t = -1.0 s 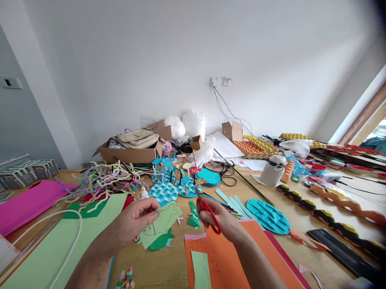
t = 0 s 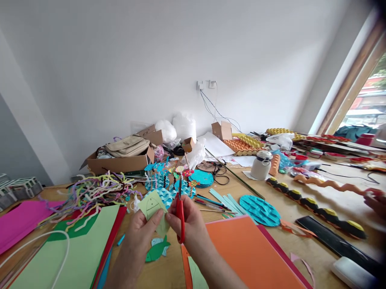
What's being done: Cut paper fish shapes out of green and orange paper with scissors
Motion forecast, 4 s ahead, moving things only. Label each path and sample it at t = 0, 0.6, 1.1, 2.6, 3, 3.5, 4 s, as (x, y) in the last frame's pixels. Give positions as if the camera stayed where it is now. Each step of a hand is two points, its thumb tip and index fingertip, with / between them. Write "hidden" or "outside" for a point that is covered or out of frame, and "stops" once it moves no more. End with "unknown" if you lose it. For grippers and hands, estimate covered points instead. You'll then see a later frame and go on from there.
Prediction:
light green paper piece with fish drawing: (154, 212) (153, 218) (153, 219) (155, 220) (145, 219) stops
red-handled scissors: (180, 207) (184, 211) (180, 210) (176, 206) (174, 230) (171, 247) (171, 246)
left hand: (166, 207)/(164, 203) (162, 208)/(161, 205) (161, 210)/(160, 219) (161, 207)/(160, 208) (154, 206)/(153, 207) (155, 207)/(153, 207) (155, 207)/(150, 214)
right hand: (163, 218)/(173, 212) (167, 217)/(172, 213) (172, 218)/(178, 214) (160, 216)/(169, 209) (165, 224)/(171, 232) (155, 240)/(163, 252) (154, 235)/(164, 251)

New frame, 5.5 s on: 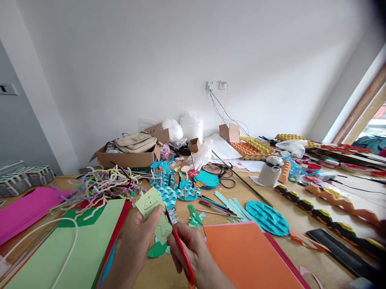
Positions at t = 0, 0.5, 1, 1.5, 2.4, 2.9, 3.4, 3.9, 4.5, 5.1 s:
right hand: (164, 231)/(174, 252) (165, 236)/(176, 252) (167, 239)/(174, 252) (167, 238)/(175, 252) (168, 238)/(179, 253) (167, 240)/(177, 253) (168, 240)/(179, 253) (170, 239)/(181, 253) stops

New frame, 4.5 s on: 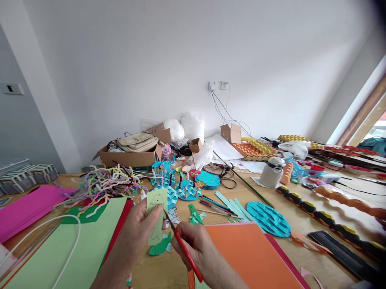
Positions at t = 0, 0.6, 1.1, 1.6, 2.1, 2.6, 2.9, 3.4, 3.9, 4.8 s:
light green paper piece with fish drawing: (156, 215) (157, 215) (160, 217) (162, 219) (164, 220) (163, 220) (163, 220) (162, 220) (163, 224) (163, 224)
left hand: (166, 204)/(162, 218) (165, 203)/(164, 211) (168, 204)/(165, 210) (169, 205)/(167, 210) (170, 206)/(167, 211) (170, 206)/(167, 213) (169, 205)/(168, 212) (167, 205)/(167, 208) (168, 207)/(168, 212) (168, 206)/(168, 209)
right hand: (173, 238)/(182, 252) (171, 236)/(183, 249) (172, 231)/(177, 249) (170, 225)/(171, 249) (170, 227)/(172, 248) (164, 232)/(172, 246) (165, 231)/(172, 245) (167, 233)/(173, 247) (170, 232)/(176, 248) (169, 230)/(177, 248)

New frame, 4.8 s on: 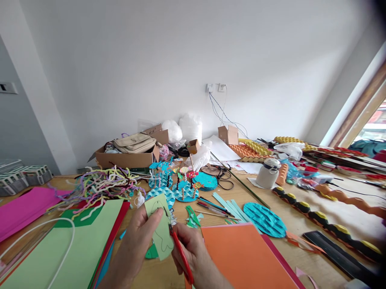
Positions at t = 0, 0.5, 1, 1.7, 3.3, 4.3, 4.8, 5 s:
light green paper piece with fish drawing: (160, 226) (160, 228) (160, 229) (161, 233) (159, 233) (155, 236) stops
left hand: (164, 208)/(165, 211) (165, 209)/(167, 213) (165, 209)/(166, 214) (166, 209)/(165, 213) (167, 209)/(166, 212) (165, 212)/(162, 220) stops

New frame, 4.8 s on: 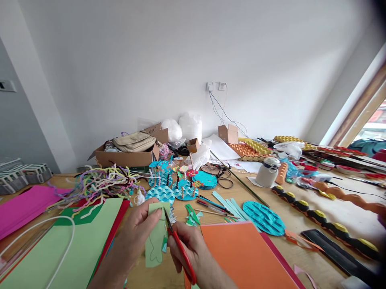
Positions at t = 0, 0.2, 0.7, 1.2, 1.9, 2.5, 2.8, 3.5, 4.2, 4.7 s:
light green paper piece with fish drawing: (156, 234) (156, 234) (156, 234) (152, 234) (153, 237) (150, 234) (150, 235) (148, 236) (144, 234) (146, 236)
red-handled scissors: (179, 242) (179, 242) (179, 242) (177, 243) (178, 242) (179, 239) (179, 240) (180, 242) (180, 244) (186, 205)
left hand: (164, 208)/(164, 217) (165, 208)/(163, 218) (164, 209)/(161, 219) (162, 207)/(157, 218) (163, 211)/(162, 221) (162, 208)/(160, 218) (162, 210)/(161, 222) (164, 211)/(161, 223) (163, 213)/(156, 223) (165, 216)/(158, 225)
right hand: (164, 237)/(173, 252) (163, 236)/(173, 250) (164, 234)/(176, 250) (165, 237)/(176, 252) (166, 237)/(177, 251) (166, 237)/(174, 251) (166, 238)/(175, 250) (168, 239)/(180, 249) (169, 243)/(181, 251) (170, 218)/(179, 210)

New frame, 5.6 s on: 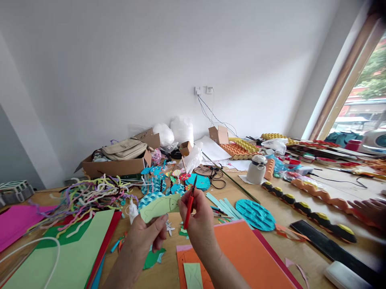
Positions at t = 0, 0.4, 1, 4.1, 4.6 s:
light green paper piece with fish drawing: (160, 208) (147, 214) hidden hidden hidden
red-handled scissors: (191, 201) (184, 204) (162, 238) (169, 240) (170, 240)
left hand: (171, 212)/(167, 225) (166, 206)/(164, 223) unknown
right hand: (180, 200)/(184, 203) (173, 207)/(179, 210) (156, 238)/(162, 250) (159, 236)/(170, 248) (159, 234)/(171, 248)

